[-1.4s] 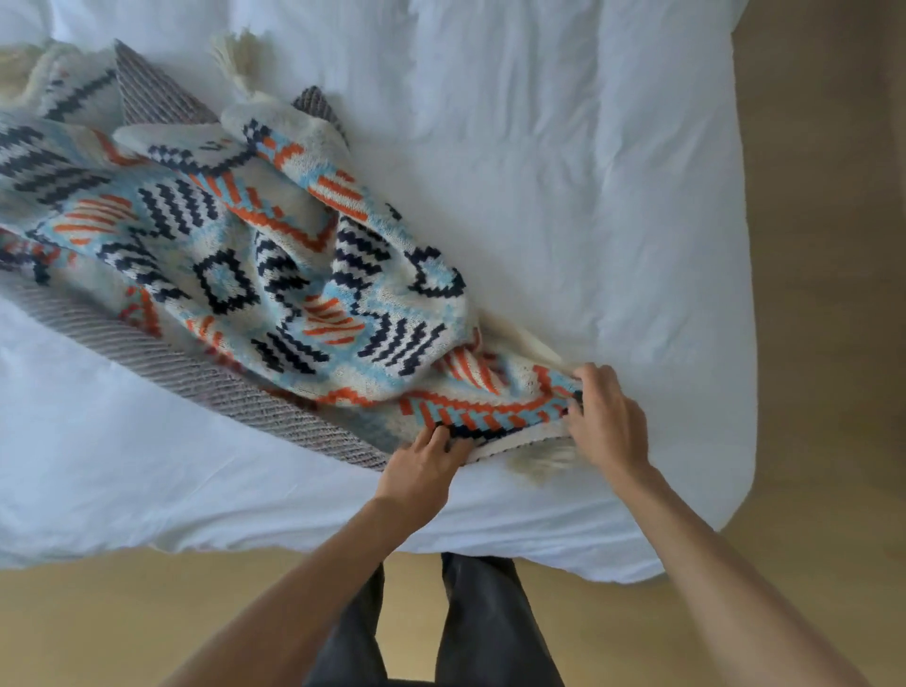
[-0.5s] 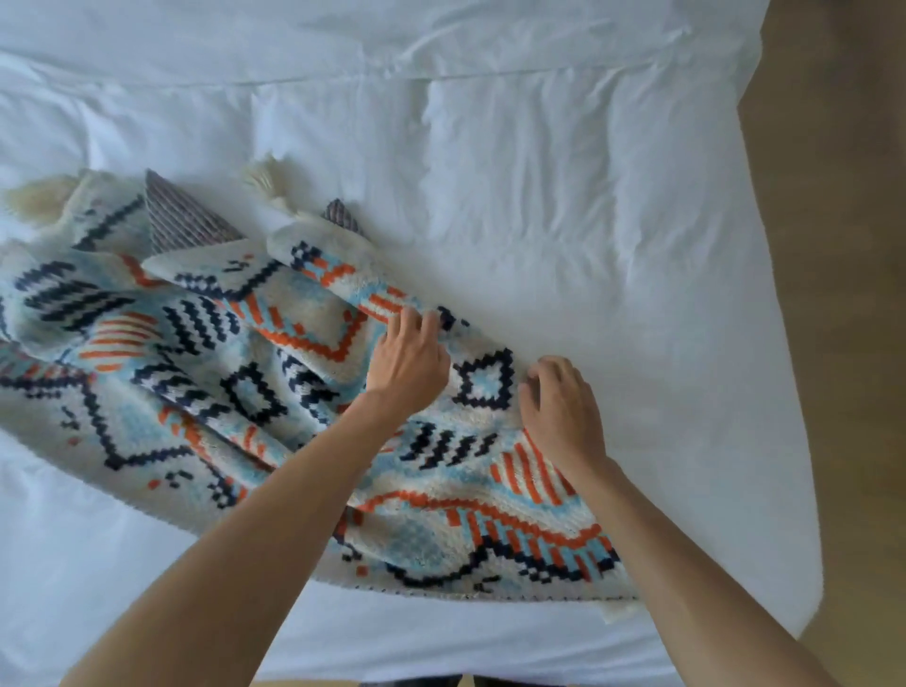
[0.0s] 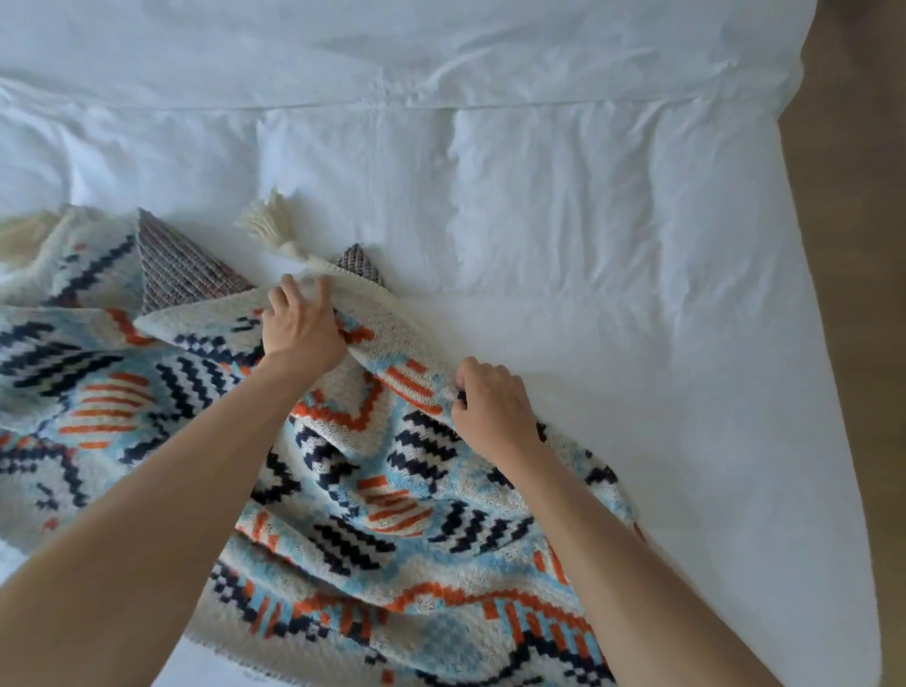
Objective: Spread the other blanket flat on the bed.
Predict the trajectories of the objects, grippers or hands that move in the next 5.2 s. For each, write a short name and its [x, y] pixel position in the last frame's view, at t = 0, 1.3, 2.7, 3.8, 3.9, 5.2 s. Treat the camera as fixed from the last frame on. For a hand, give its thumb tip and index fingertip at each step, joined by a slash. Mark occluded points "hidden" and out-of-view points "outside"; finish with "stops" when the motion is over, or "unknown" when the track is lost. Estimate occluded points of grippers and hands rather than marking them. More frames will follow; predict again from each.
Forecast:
patterned knit blanket with tassels: [283, 460] [460, 359] [467, 402] [519, 442] [515, 443] [273, 406]
left hand: [327, 334]/[322, 284] [496, 224]/[496, 206] [684, 485]/[668, 437] [721, 552]/[734, 515] [712, 556]/[726, 516] outside/[4, 460]
right hand: [469, 395]/[461, 379] [606, 246]/[603, 206] [682, 586]/[688, 560] [829, 671]/[840, 684] [803, 669]/[825, 673] [136, 609]/[136, 569]

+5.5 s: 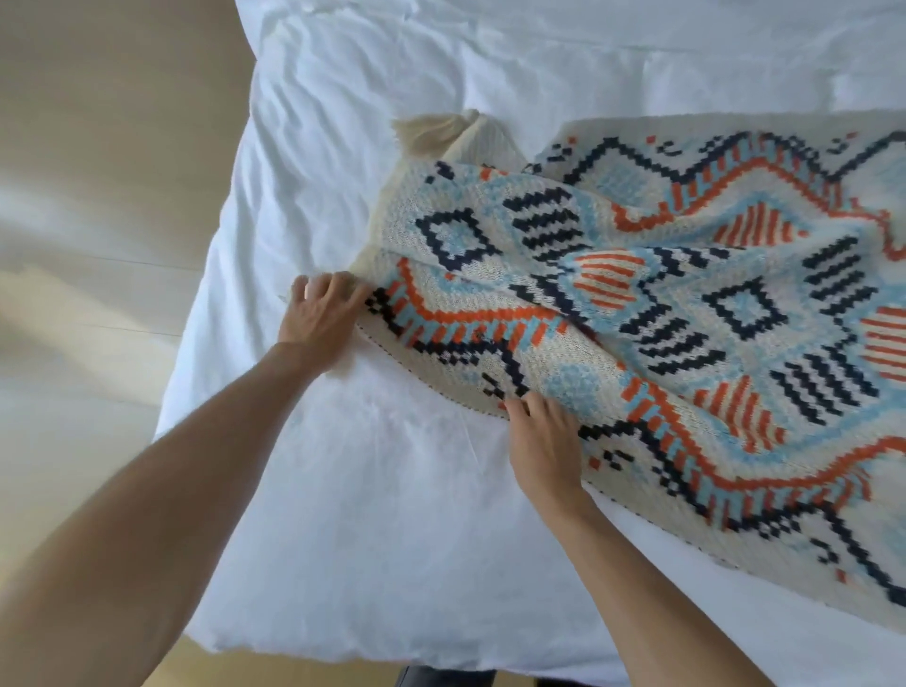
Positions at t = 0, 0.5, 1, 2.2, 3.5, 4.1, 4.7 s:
patterned knit blanket with tassels: [722, 312] [723, 326] [760, 376] [749, 391] [752, 354] [704, 294] [614, 287]
left hand: [340, 319]/[366, 279] [252, 549]/[280, 510] [241, 609]/[263, 568] [613, 611]/[641, 572] [443, 300]/[454, 268] [483, 158]/[510, 117] [376, 83]/[376, 49]
right hand: [528, 424]/[513, 404] [506, 569]/[501, 556] [524, 602]/[512, 586] [859, 672]/[845, 645] [572, 329]/[569, 316] [541, 162]/[522, 125] [538, 114]/[530, 85]

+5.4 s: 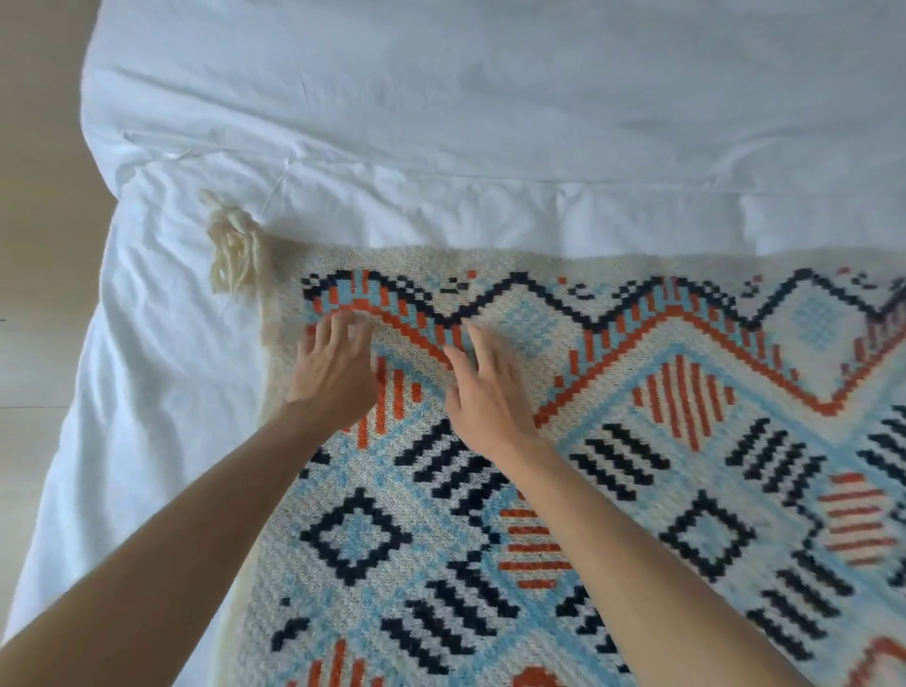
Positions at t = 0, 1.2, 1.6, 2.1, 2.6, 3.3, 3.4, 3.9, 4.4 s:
patterned knit blanket with tassels: [694, 517] [694, 517] [694, 517] [737, 534] [723, 539] [628, 547] [600, 548] [555, 557] [541, 584]
left hand: [374, 359]/[369, 316] outside outside outside outside [866, 640]/[880, 669] [788, 642]/[803, 672] [554, 655]/[554, 670] outside
right hand: [450, 384]/[451, 341] outside outside outside outside outside outside outside outside

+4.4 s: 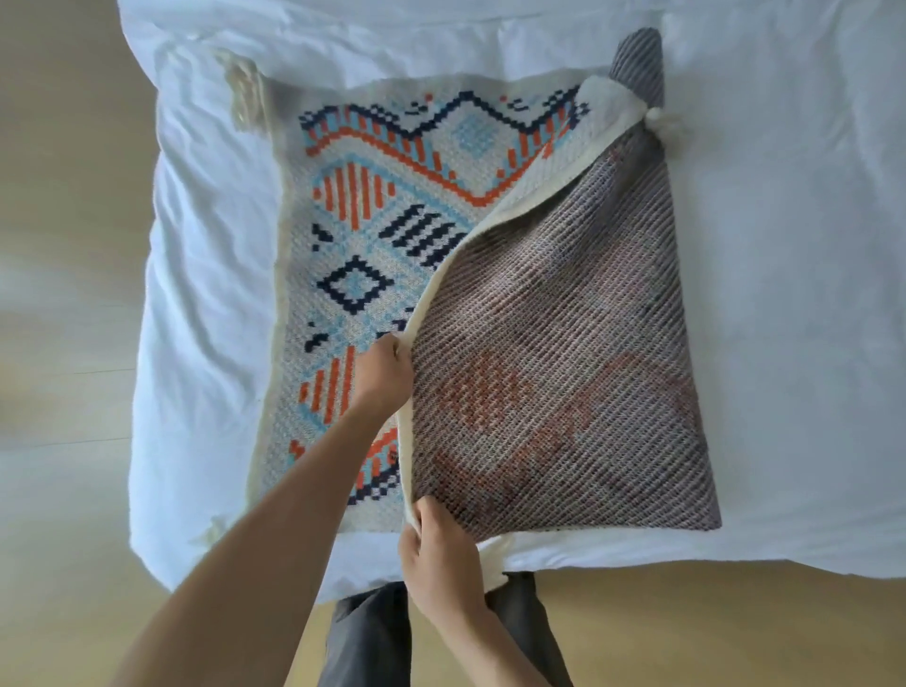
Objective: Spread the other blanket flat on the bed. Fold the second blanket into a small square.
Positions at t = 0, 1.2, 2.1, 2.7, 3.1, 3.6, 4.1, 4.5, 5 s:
patterned knit blanket with tassels: [488, 312] [458, 308] [446, 302] stops
left hand: [399, 344]/[404, 362] [273, 413]/[268, 425] [181, 563]/[191, 556] outside outside outside outside outside outside
right hand: [408, 524]/[413, 528] [262, 524]/[260, 493] [299, 534]/[299, 523] [12, 597]/[31, 596] outside outside outside outside [28, 150]/[52, 162]

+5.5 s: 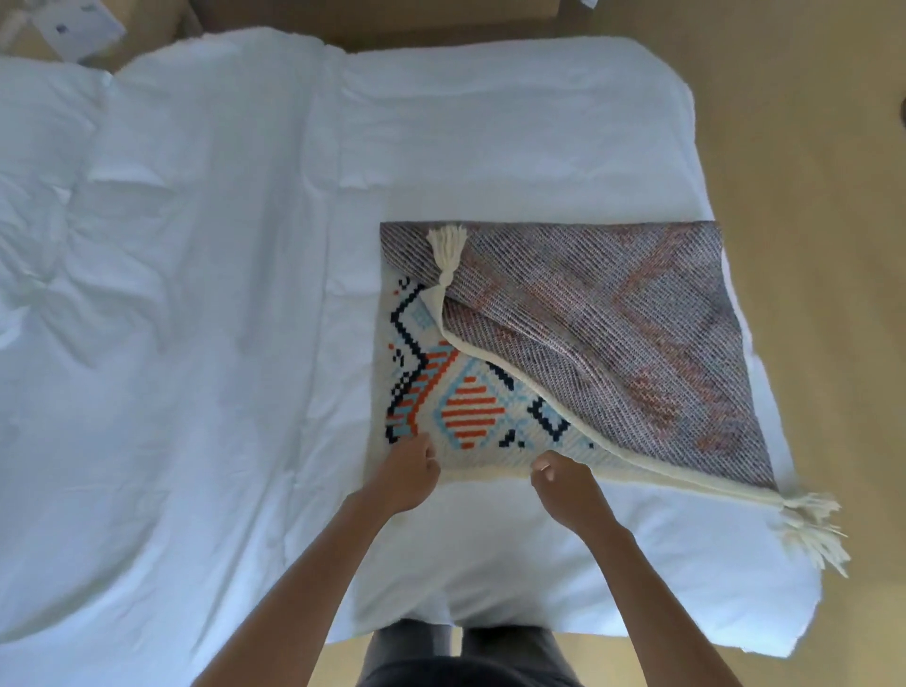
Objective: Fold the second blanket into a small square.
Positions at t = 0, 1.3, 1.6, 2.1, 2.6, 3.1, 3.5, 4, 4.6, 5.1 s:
patterned knit blanket with tassels: [566, 347] [559, 339] [560, 342] [558, 342] [556, 340] [541, 343] [536, 341] [540, 347] [554, 345] [573, 341]
left hand: [430, 452]/[430, 463] [383, 455]/[387, 439] [380, 472]/[390, 447] [360, 492]/[360, 461] [376, 486]/[378, 456] [394, 477]/[399, 449] [483, 462]/[498, 447] [606, 482]/[610, 462] [660, 482]/[669, 466] [752, 377]/[731, 381]
right hand: [538, 470]/[532, 467] [529, 467]/[517, 453] [535, 475]/[520, 461] [534, 487]/[523, 468] [527, 478]/[517, 465] [526, 479]/[511, 455] [642, 494]/[629, 468] [725, 488]/[722, 472] [787, 494]/[786, 500] [740, 450]/[744, 440]

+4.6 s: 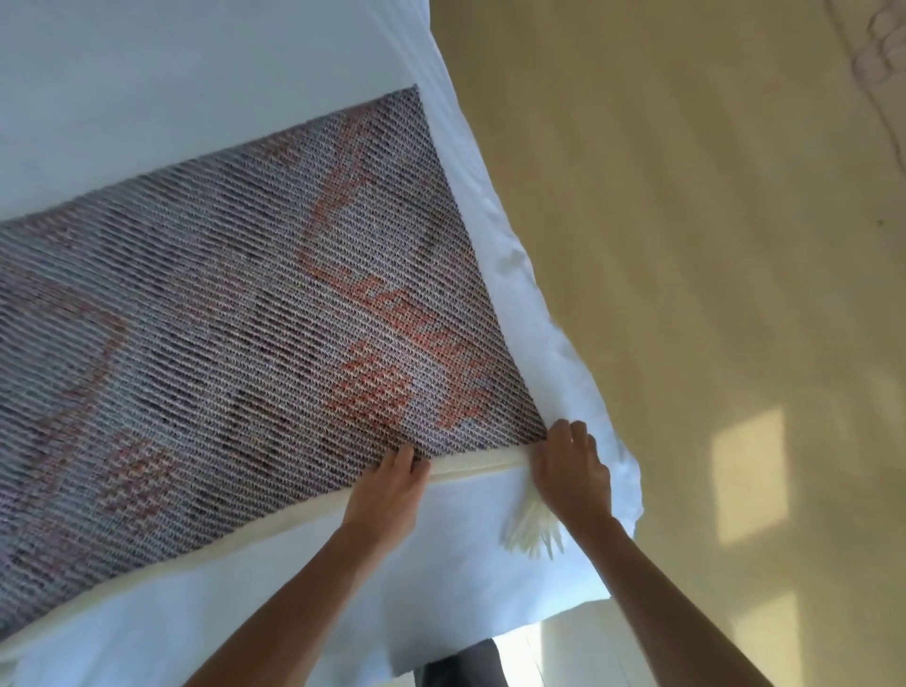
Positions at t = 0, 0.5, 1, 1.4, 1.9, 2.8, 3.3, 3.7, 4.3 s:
patterned knit blanket with tassels: [226, 347] [227, 340] [148, 348] [122, 374] [91, 394] [113, 380] [154, 372] [125, 388] [94, 383]
left hand: [405, 485]/[421, 455] [458, 321]/[445, 330] [262, 265]/[260, 264] [83, 337]/[76, 345] outside outside outside/[5, 640] outside outside
right hand: [550, 448]/[555, 453] [469, 425]/[474, 409] [258, 492]/[262, 458] [92, 573]/[96, 536] outside outside/[2, 583] [54, 595]/[60, 564] [39, 495]/[44, 477] [73, 236]/[68, 210]

